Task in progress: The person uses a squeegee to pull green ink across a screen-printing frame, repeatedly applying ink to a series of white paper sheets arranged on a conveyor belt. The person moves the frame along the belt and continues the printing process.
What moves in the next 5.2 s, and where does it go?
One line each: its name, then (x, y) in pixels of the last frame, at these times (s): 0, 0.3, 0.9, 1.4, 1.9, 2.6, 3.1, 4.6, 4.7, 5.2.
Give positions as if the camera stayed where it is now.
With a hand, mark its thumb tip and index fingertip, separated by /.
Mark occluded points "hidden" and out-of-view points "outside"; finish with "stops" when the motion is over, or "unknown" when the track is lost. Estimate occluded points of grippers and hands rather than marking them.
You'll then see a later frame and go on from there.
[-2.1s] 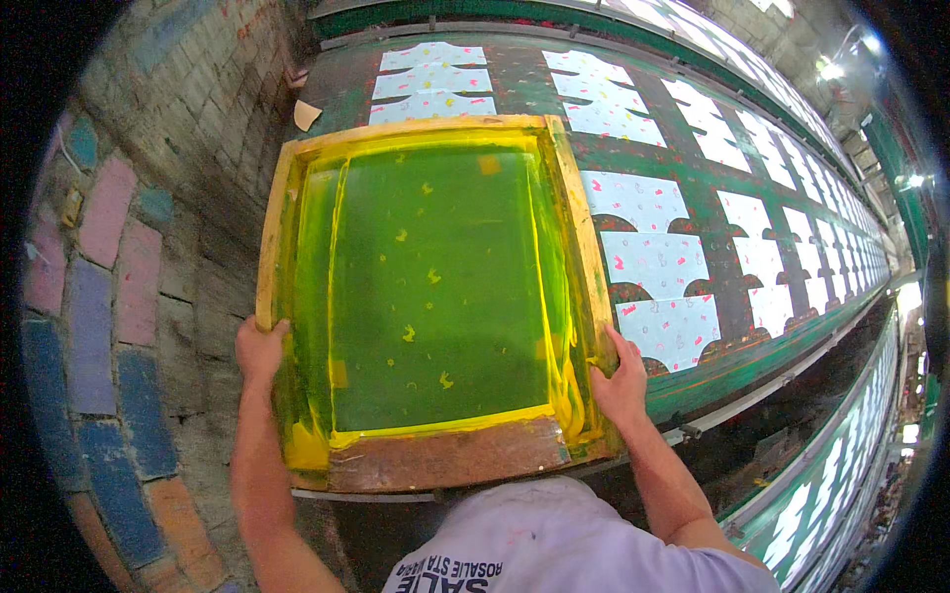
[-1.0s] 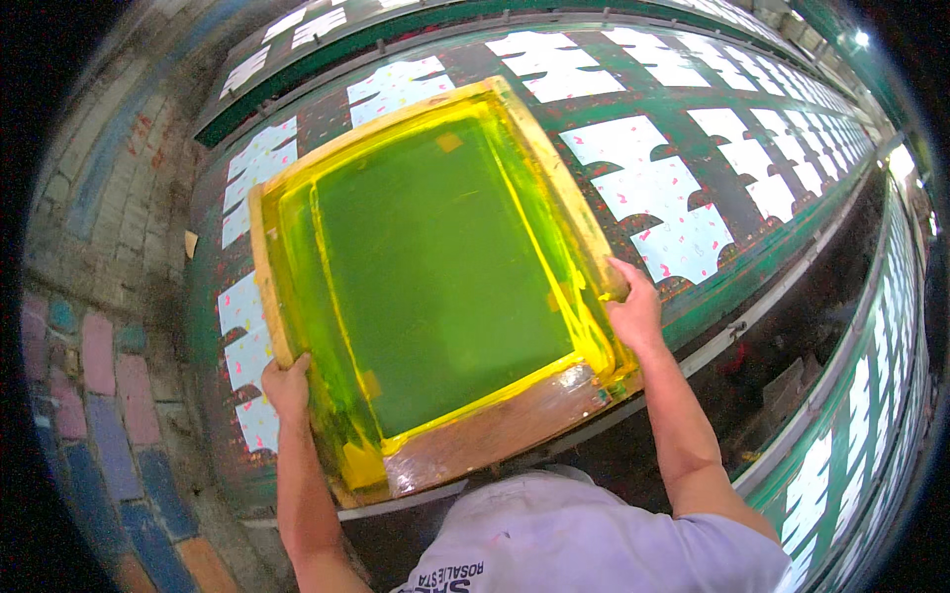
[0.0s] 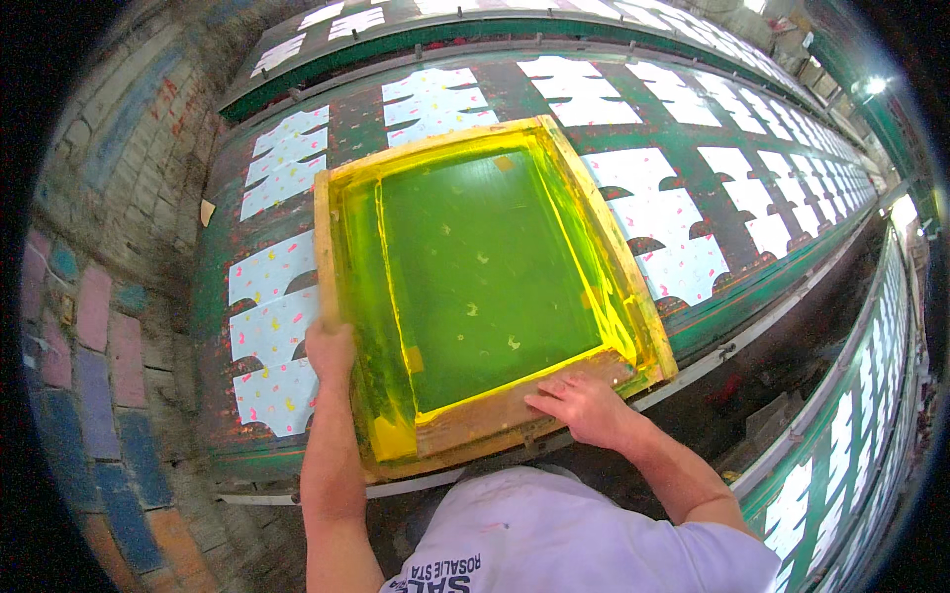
wooden screen-printing frame with green mesh: (478, 285) (478, 288) (475, 292) (469, 281) (463, 283) (480, 298) (484, 283) (517, 262) (534, 251) (635, 228)
wooden squeegee: (522, 403) (524, 385) (506, 350) (456, 180) (439, 153) (513, 340) (519, 409) (554, 395) (575, 382) (689, 334)
left hand: (345, 323)/(331, 317) (350, 321)/(338, 310) (348, 326)/(337, 316) (345, 325)/(330, 329) (340, 331)/(326, 335) (348, 314)/(331, 320) (345, 314)/(327, 316) (340, 323)/(329, 322) (349, 315)/(337, 314) (501, 276)/(485, 282)
right hand: (558, 418)/(532, 399) (538, 398)/(511, 384) (524, 365)/(496, 347) (468, 193)/(446, 185) (458, 155)/(440, 151) (524, 347)/(497, 336) (517, 443)/(505, 405) (651, 286)/(651, 251) (667, 277)/(664, 245) (730, 261)/(729, 235)

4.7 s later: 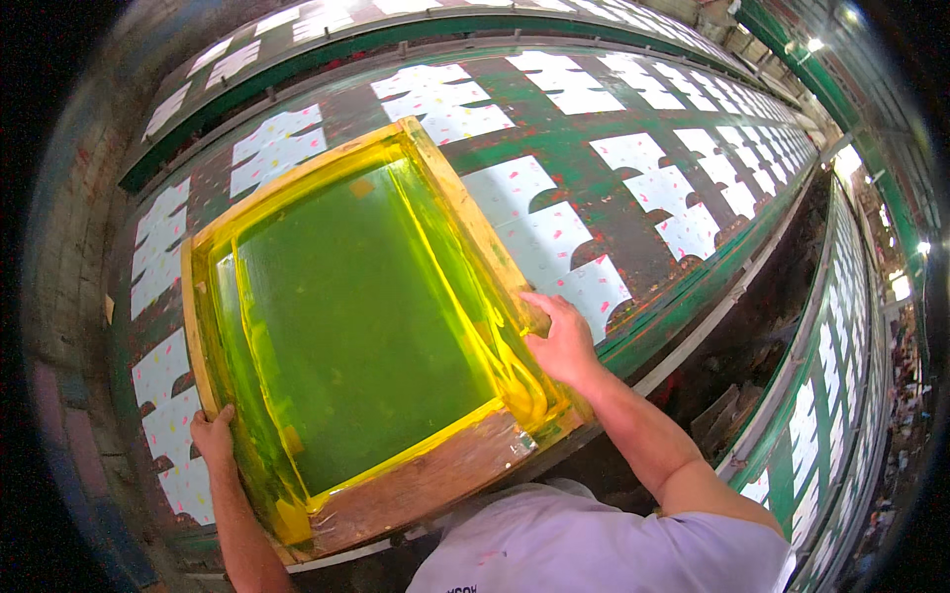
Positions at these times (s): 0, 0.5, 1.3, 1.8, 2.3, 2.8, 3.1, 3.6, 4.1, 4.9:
wooden screen-printing frame with green mesh: (368, 329) (495, 271) (539, 260) (522, 272) (529, 280) (522, 279) (512, 273) (506, 275) (520, 283) (526, 273)
wooden squeegee: (423, 477) (572, 396) (607, 374) (597, 365) (599, 371) (525, 246) (478, 174) (461, 158) (543, 266) (597, 376)
left hand: (225, 411)/(216, 410) (341, 361)/(326, 369) (383, 341)/(361, 355) (400, 344)/(381, 339) (411, 337)/(390, 333) (405, 335)/(388, 339) (396, 344)/(382, 349) (391, 351)/(379, 364) (395, 332)/(373, 342) (397, 326)/(372, 345)
right hand: (534, 333)/(526, 294) (636, 279)/(632, 248) (660, 279)/(664, 244) (624, 373)/(604, 363) (618, 374)/(594, 367) (543, 250)/(516, 243) (492, 174)/(468, 171) (483, 148)/(458, 146) (559, 260)/(535, 261) (606, 408)/(591, 378)

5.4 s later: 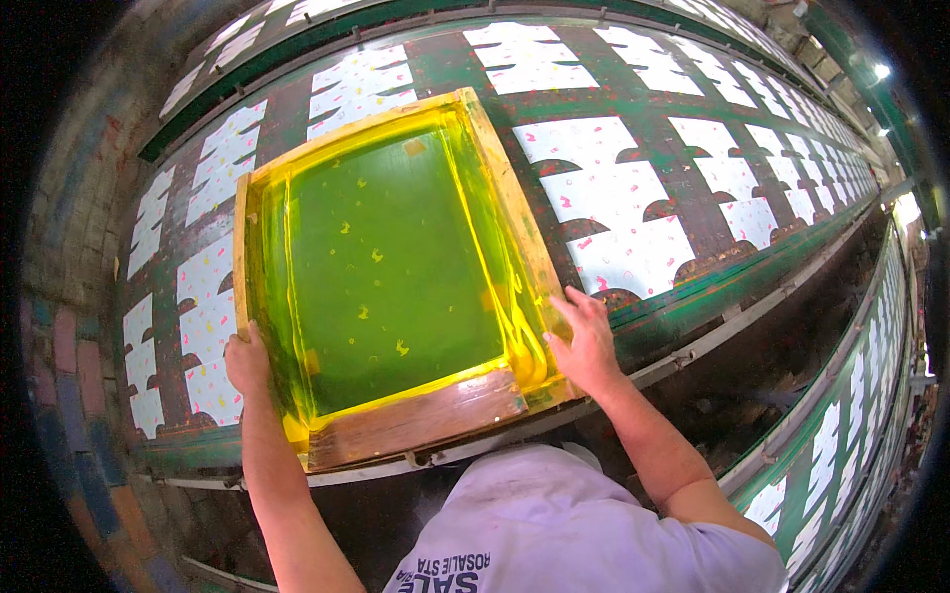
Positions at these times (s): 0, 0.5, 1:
wooden screen-printing frame with green mesh: (393, 274) (388, 279) (414, 260)
wooden squeegee: (416, 418) (416, 425) (437, 418)
right hand: (549, 333)/(556, 295) (553, 321)/(560, 270) (574, 301)/(574, 252)

